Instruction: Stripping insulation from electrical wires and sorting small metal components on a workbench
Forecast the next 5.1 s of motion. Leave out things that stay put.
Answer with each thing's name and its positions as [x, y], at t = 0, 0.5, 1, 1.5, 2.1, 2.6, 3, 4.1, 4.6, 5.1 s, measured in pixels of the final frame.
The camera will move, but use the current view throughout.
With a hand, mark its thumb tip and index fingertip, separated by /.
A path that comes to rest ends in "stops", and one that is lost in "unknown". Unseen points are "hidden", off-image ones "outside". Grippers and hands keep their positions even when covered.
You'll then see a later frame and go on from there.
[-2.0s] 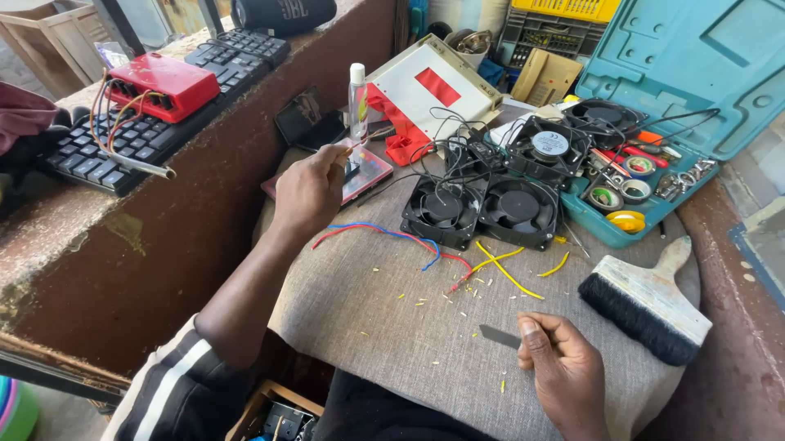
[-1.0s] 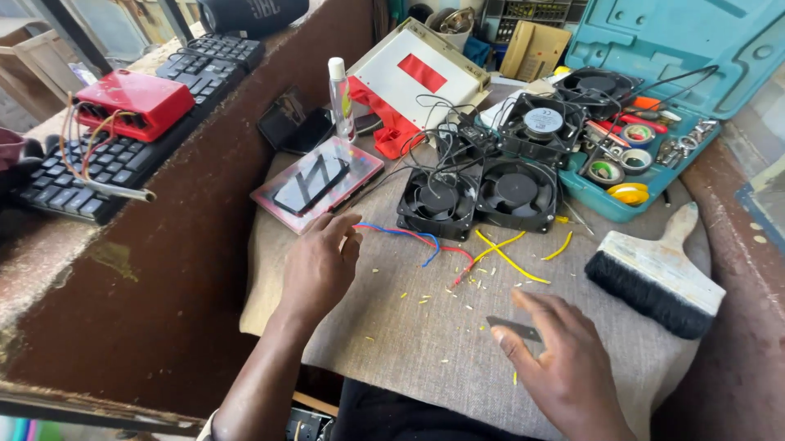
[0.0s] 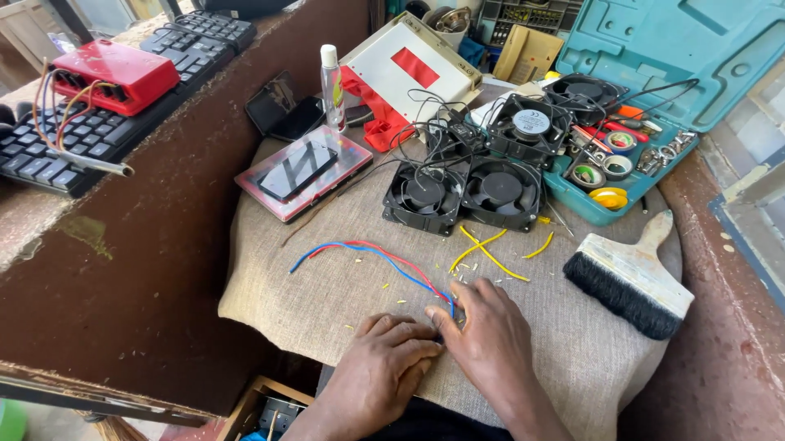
blue wire: [383, 256] [401, 241] [425, 268] [400, 242] [369, 216] [354, 205] [349, 209] [369, 224] [372, 229] [392, 233]
red wire: [390, 254] [411, 231] [440, 266] [412, 245] [386, 218] [369, 205] [361, 206] [381, 221] [389, 226] [416, 233]
grey utility knife blade: [491, 318] [491, 318] [491, 318] [491, 318] [489, 280] [472, 263] [392, 274] hidden hidden [480, 365]
left hand: [435, 360]/[444, 351] [424, 335]/[420, 319] [409, 263]/[420, 244] [337, 225]/[352, 211] [297, 217]/[313, 203] [280, 224]/[288, 204] [278, 226]/[289, 211] [306, 234]/[317, 217] [310, 238]/[323, 221] [336, 240]/[349, 225]
right hand: [432, 309]/[450, 286] [464, 276]/[468, 276] [485, 293]/[480, 278] [516, 260]/[520, 251] [492, 284]/[499, 281] [473, 269]/[479, 269] [399, 287]/[403, 285] [451, 247]/[462, 250] [455, 251]/[464, 258] [484, 363]/[496, 370]

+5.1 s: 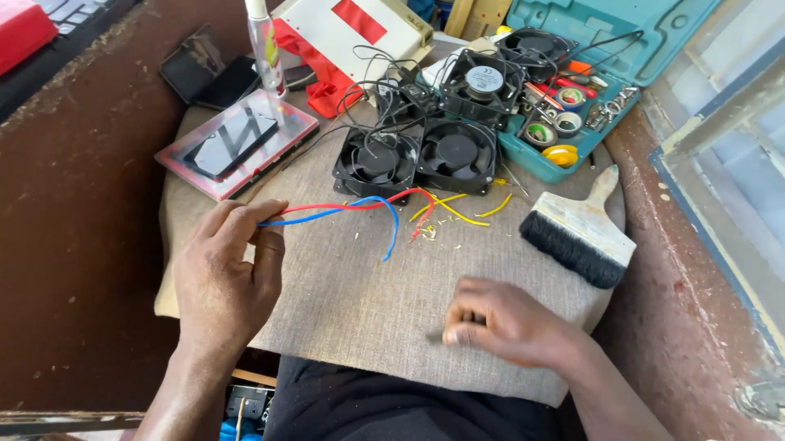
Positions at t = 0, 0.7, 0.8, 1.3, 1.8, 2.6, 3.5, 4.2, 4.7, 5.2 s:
blue wire: [337, 209] [374, 238] [372, 240] [366, 230] [378, 247] [416, 226] [624, 201] [258, 281] [220, 304] [275, 300]
red wire: [362, 207] [398, 233] [395, 232] [366, 226] [387, 227] [380, 231] [353, 208] stops
grey utility knife blade: [439, 337] [492, 230] [473, 239] [475, 246] [479, 254] stops
left hand: [271, 222]/[285, 204] [348, 231]/[363, 218] [355, 246]/[364, 216] [283, 270]/[262, 234] [268, 279]/[289, 263] [292, 246]/[288, 235] [329, 191]/[342, 166] [312, 298]/[343, 303] [128, 253]/[185, 247] [162, 234]/[190, 220]
right hand: [443, 335]/[456, 339] [497, 230]/[505, 234] [477, 242]/[481, 242] [432, 268]/[447, 243] [491, 236]/[486, 229] [547, 214]/[539, 208] [694, 312]/[708, 235] [367, 387]/[354, 379] [376, 391]/[356, 379] [421, 376]/[401, 364]

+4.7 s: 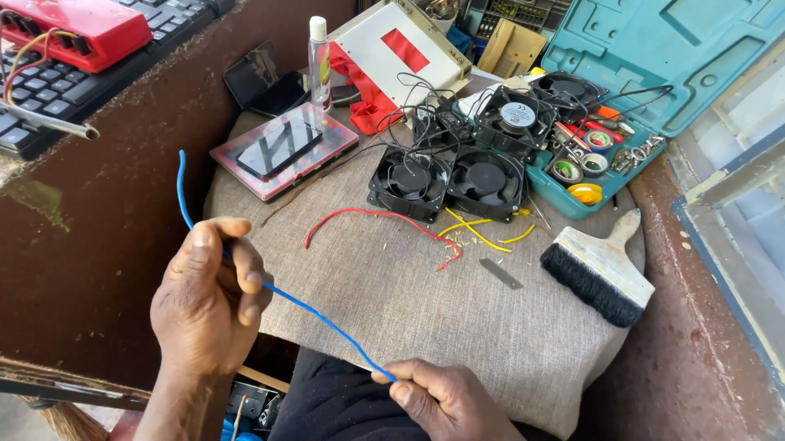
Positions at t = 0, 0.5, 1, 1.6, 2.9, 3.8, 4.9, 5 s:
blue wire: [267, 287] [311, 292] [361, 249] [363, 191] [371, 303] [348, 295] [424, 261] [423, 260]
left hand: [204, 229]/[247, 230] [222, 218]/[245, 209] [239, 171]/[276, 179] [280, 81]/[305, 86] [280, 226]/[304, 222] [198, 231]/[214, 209] [279, 263]/[293, 245] [296, 266]/[309, 252]
right hand: [396, 389]/[375, 378] [437, 383]/[417, 370] [471, 311]/[466, 292] [272, 426]/[293, 352] [438, 353]/[418, 337] [458, 339]/[454, 346] [526, 300]/[523, 286] [528, 298]/[526, 287]

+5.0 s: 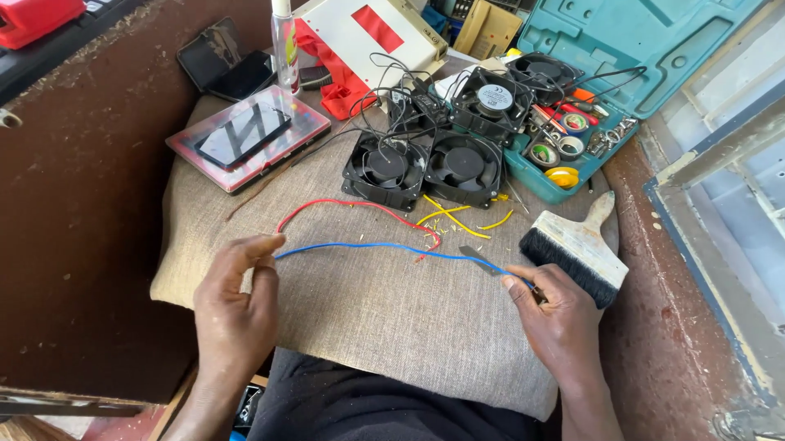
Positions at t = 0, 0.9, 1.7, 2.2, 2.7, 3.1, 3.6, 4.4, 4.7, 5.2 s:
blue wire: [402, 247] [448, 222] [333, 268] [331, 270] [331, 269] [329, 239] [328, 229] [327, 204] stops
grey utility knife blade: [481, 260] [481, 260] [481, 260] [481, 260] [481, 260] [476, 261] [378, 272] [362, 252] [355, 254] [361, 260]
left hand: [266, 259]/[280, 243] [405, 327]/[419, 329] [332, 238]/[353, 237] [331, 239]/[351, 239] [332, 238]/[352, 238] [334, 215]/[354, 213] [337, 205]/[351, 198] [333, 190]/[346, 177] [331, 189]/[346, 180] [336, 198]/[300, 160]
right hand: [508, 282]/[507, 270] [521, 119]/[499, 132] [495, 241]/[477, 213] [471, 231]/[462, 225] [483, 226]/[476, 223] [482, 270]/[477, 251] [384, 268]/[379, 272] [371, 241]/[364, 243] [362, 246]/[361, 244] [367, 252]/[366, 251]

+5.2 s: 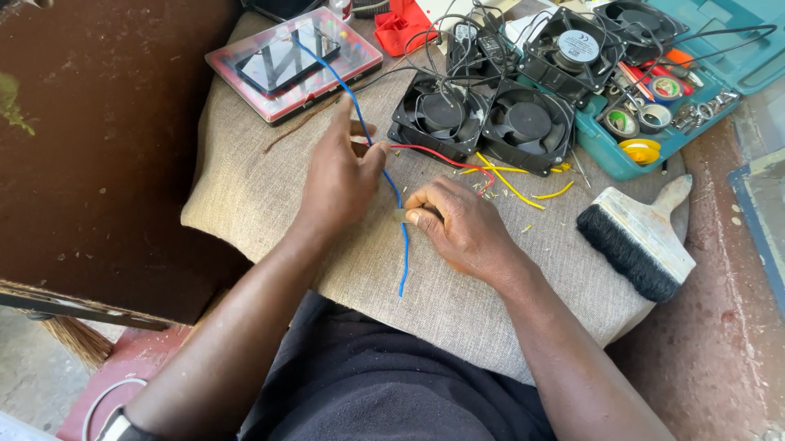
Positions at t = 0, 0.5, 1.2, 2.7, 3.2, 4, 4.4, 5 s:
blue wire: [372, 149] [359, 172] [368, 156] [374, 163] stops
grey utility knife blade: [404, 217] [415, 212] [408, 219] [413, 231] [412, 221] [418, 228] [421, 238] [414, 223]
left hand: [384, 145]/[349, 96] [429, 273]/[403, 205] [439, 304]/[397, 195] stops
right hand: [411, 209]/[410, 207] [419, 208]/[413, 211] [414, 212]/[409, 210] [422, 221]/[417, 225] [422, 212]/[414, 217] [427, 219]/[421, 227] [430, 229]/[422, 230] [423, 218]/[413, 221]

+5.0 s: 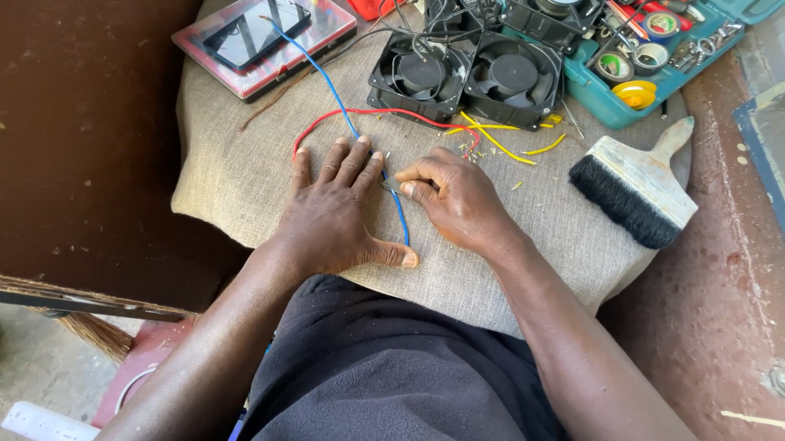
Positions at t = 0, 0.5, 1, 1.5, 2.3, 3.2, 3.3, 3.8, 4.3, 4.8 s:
blue wire: [353, 127] [352, 127] [354, 128] [356, 131] [355, 130] [352, 120] [351, 116] stops
grey utility knife blade: [395, 185] [399, 190] [397, 195] [396, 189] [397, 190] [418, 195] [413, 184] [394, 179] [396, 183] [402, 190]
right hand: [405, 180]/[396, 184] [411, 184]/[405, 189] [410, 187]/[403, 190] [406, 181]/[400, 187] [410, 182]/[399, 187] [430, 185]/[424, 190] [425, 176]/[423, 181] [399, 169]/[393, 172] [406, 171]/[399, 186] [409, 179]/[401, 193]

